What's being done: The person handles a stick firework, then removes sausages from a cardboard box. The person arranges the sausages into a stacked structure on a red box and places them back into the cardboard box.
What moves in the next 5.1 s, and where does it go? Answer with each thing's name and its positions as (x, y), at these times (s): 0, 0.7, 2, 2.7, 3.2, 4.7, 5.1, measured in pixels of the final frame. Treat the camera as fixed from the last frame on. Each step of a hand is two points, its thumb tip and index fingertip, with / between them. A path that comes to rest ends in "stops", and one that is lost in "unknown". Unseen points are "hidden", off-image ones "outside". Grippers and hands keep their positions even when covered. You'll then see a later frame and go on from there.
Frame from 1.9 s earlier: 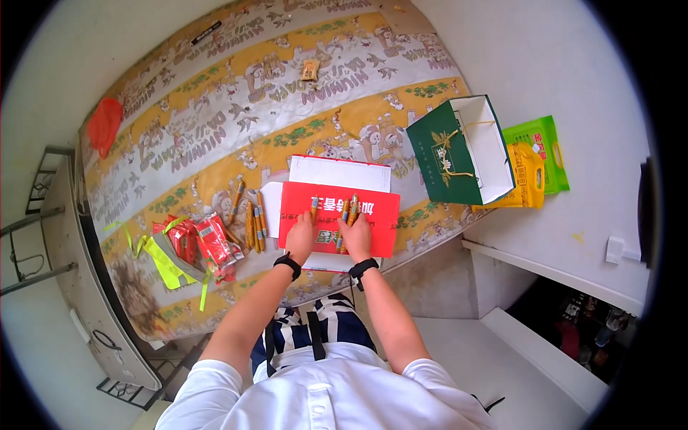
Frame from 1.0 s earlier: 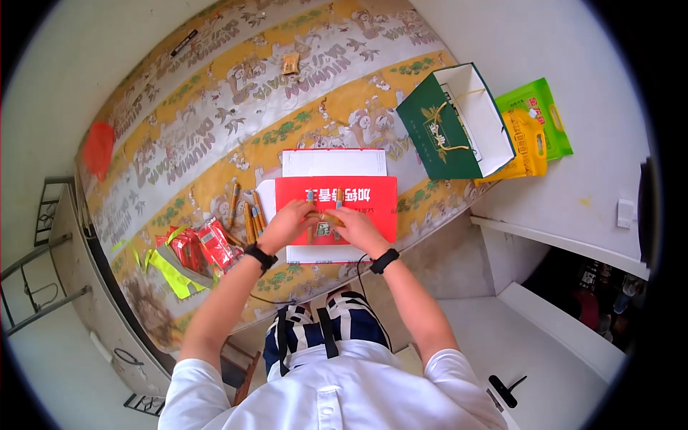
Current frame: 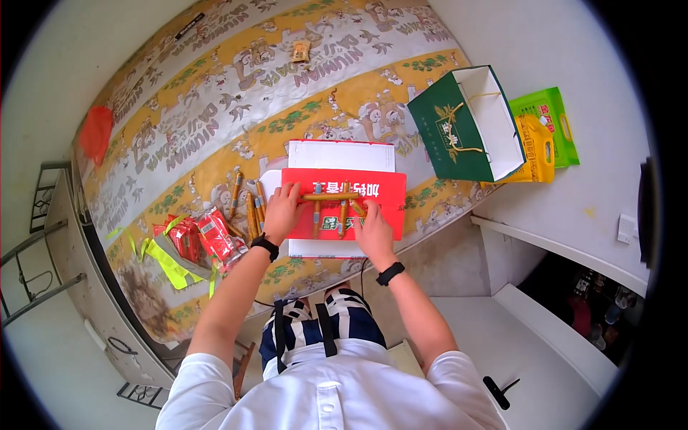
gold-wrapped sausage: (358, 210) (317, 221) (331, 220) stops
gold-wrapped sausage: hidden hidden (258, 214) (253, 217) (315, 214) (320, 205) (320, 204)
gold-wrapped sausage: hidden hidden (248, 216) (247, 222) (334, 220) (351, 208) (345, 208)
left hand: (304, 205)/(299, 186) (308, 227)/(306, 215) (277, 239)/(270, 232) (262, 233)/(255, 231) (319, 243)/(312, 227) (322, 218)/(309, 208) (323, 219)/(311, 210)
right hand: (362, 221)/(365, 204) (327, 224)/(323, 214) (339, 248)/(336, 241) (297, 270)/(295, 261) (331, 225)/(334, 227) (347, 213)/(359, 212) (341, 213)/(352, 213)

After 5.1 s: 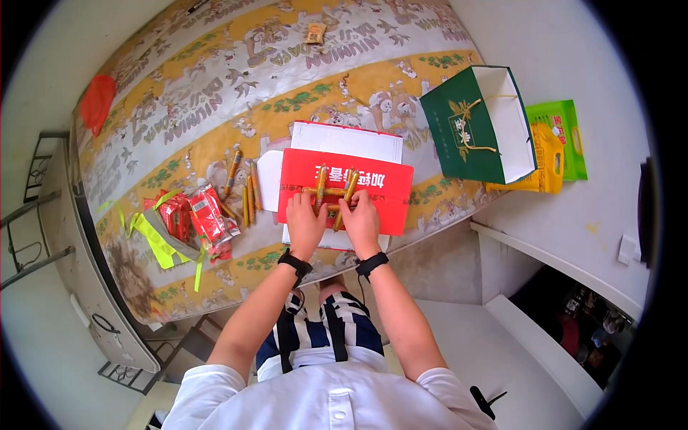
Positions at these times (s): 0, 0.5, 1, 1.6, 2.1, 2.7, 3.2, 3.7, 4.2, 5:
gold-wrapped sausage: (245, 205) (245, 205) (245, 205) (245, 205) (244, 197) (288, 206) (340, 210) (329, 229) (324, 254) (320, 264)
gold-wrapped sausage: (256, 186) (256, 186) (256, 186) (256, 186) (256, 186) (256, 186) (256, 186) (247, 175) (253, 195) (272, 241)
left hand: (323, 205)/(311, 194) (321, 208)/(308, 196) (311, 215)/(304, 213) (282, 224)/(278, 222) (250, 203)/(244, 200) (285, 224)/(280, 213) (315, 215)/(319, 201) (255, 187)/(247, 182) (259, 206)/(251, 198) (266, 260)/(262, 250)
right hand: (343, 200)/(355, 201) (345, 200)/(359, 201) (344, 199)/(354, 199) (342, 200)/(356, 199) (357, 228)/(365, 223) (321, 246)/(328, 232) (352, 217)/(355, 209) (342, 245)/(344, 236) (332, 269)/(336, 261) (328, 282)/(334, 272)

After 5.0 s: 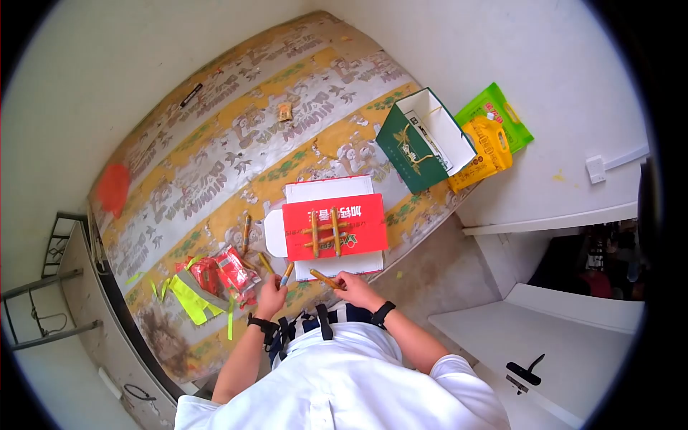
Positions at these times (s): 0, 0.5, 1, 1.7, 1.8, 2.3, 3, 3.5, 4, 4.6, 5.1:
gold-wrapped sausage: (326, 279) (322, 248) (319, 242) (324, 239) stops
gold-wrapped sausage: (287, 274) (273, 270) (310, 225) (333, 225) (335, 226) (331, 224) stops
gold-wrapped sausage: (249, 265) (249, 265) (249, 265) (249, 265) (249, 265) (249, 265) (249, 265) (249, 265) (243, 260) (294, 240) (320, 222)
gold-wrapped sausage: (267, 263) (267, 263) (267, 263) (267, 263) (267, 263) (267, 263) (267, 263) (267, 263) (264, 267) (331, 238) (334, 222)
red plastic sausage packet: (235, 270) (235, 270) (235, 270) (235, 270) (235, 270) (235, 270) (235, 270) (221, 259) (216, 246) stops
left hand: (284, 287)/(280, 281) (271, 281)/(268, 275) (299, 233)/(300, 223) (324, 227)/(327, 218) (324, 228)/(326, 218) (318, 226)/(320, 213) (272, 286)/(269, 277) (240, 281)/(232, 276) (246, 260)/(245, 258) (297, 254)/(289, 249) (325, 235)/(323, 231)
right hand: (335, 291)/(338, 283) (340, 256)/(341, 250) (334, 242)/(331, 237) (335, 238)/(333, 231) (336, 238)/(334, 231) (338, 239)/(337, 226) (325, 253)/(324, 244) (269, 279)/(267, 272) (270, 278)/(270, 277) (327, 252)/(333, 244) (333, 235)/(341, 230)

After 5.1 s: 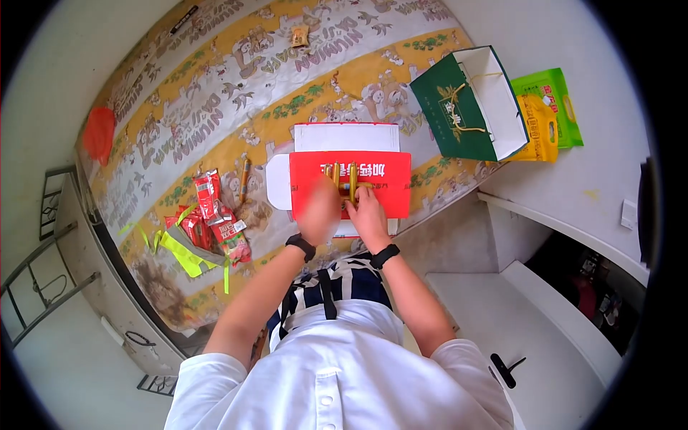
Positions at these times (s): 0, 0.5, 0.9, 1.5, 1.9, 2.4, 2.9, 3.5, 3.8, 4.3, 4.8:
gold-wrapped sausage: (244, 181) (244, 181) (244, 181) (251, 174) (256, 182) (348, 207) (349, 189) (347, 189) (350, 186) (350, 183) (349, 199)
left hand: (340, 201)/(339, 195) (338, 199)/(328, 196) (296, 210)/(291, 209) (248, 186)/(245, 183) (257, 195)/(255, 192) (334, 214)/(337, 204) (329, 195)/(330, 185) (327, 197)/(328, 184) (326, 197)/(329, 181) (344, 193)/(338, 176) (337, 204)/(335, 188)
right hand: (349, 202)/(360, 198) (347, 202)/(358, 198) (352, 209)/(361, 208) (342, 274)/(348, 273) (346, 265)/(351, 265) (366, 202)/(365, 204) (366, 187)/(368, 184) (365, 190)/(366, 184) (366, 191)/(368, 182) (364, 190)/(363, 179) (355, 206)/(358, 191)

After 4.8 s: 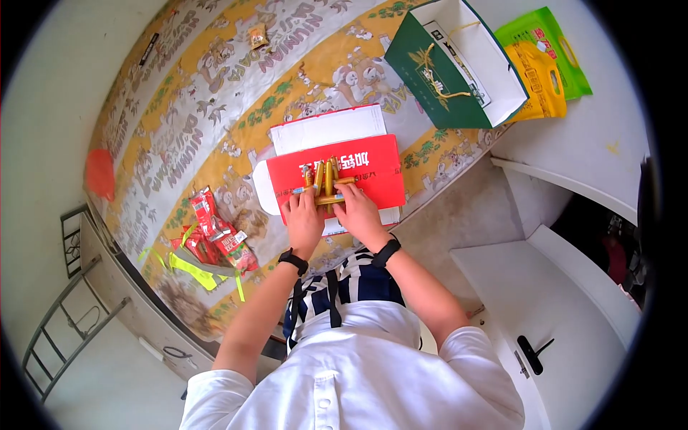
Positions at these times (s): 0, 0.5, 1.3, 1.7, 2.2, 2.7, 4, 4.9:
left hand: (319, 206)/(313, 190) (322, 207)/(310, 185) (289, 223)/(277, 212) (287, 235)/(282, 227) (314, 201)/(302, 196) (298, 235)/(295, 227) (307, 211)/(309, 190) (231, 309)/(240, 271)
right hand: (337, 205)/(338, 189) (335, 205)/(334, 189) (325, 201)/(318, 185) (327, 196)/(327, 185) (331, 195)/(343, 188) (329, 208)/(333, 191) (304, 199)/(306, 176) (227, 319)/(224, 276)

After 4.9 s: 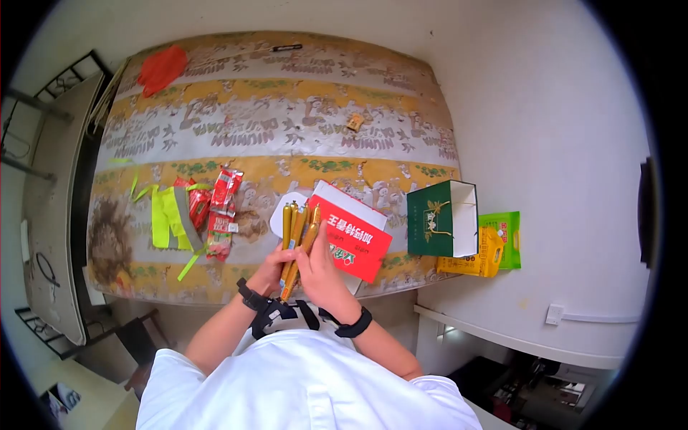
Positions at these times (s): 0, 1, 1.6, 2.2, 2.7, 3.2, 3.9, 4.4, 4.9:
red cardboard box: (346, 236) (346, 236) (346, 236) (338, 239) (355, 200) (313, 191) (284, 212) stops
left hand: (294, 251)/(308, 234) (267, 328)/(298, 311) (257, 279)/(287, 274) (221, 264)/(250, 254) (226, 267)/(261, 261) (205, 246)/(239, 233) (267, 230)/(274, 224) (278, 203)/(272, 195) (244, 252)/(233, 255)
right hand: (298, 252)/(326, 223) (276, 309)/(275, 271) (280, 253)/(287, 228) (308, 270)/(309, 255) (337, 229)/(336, 218) (392, 191)/(393, 181) (277, 240)/(271, 236) (297, 212)/(299, 208) (321, 263)/(323, 260)

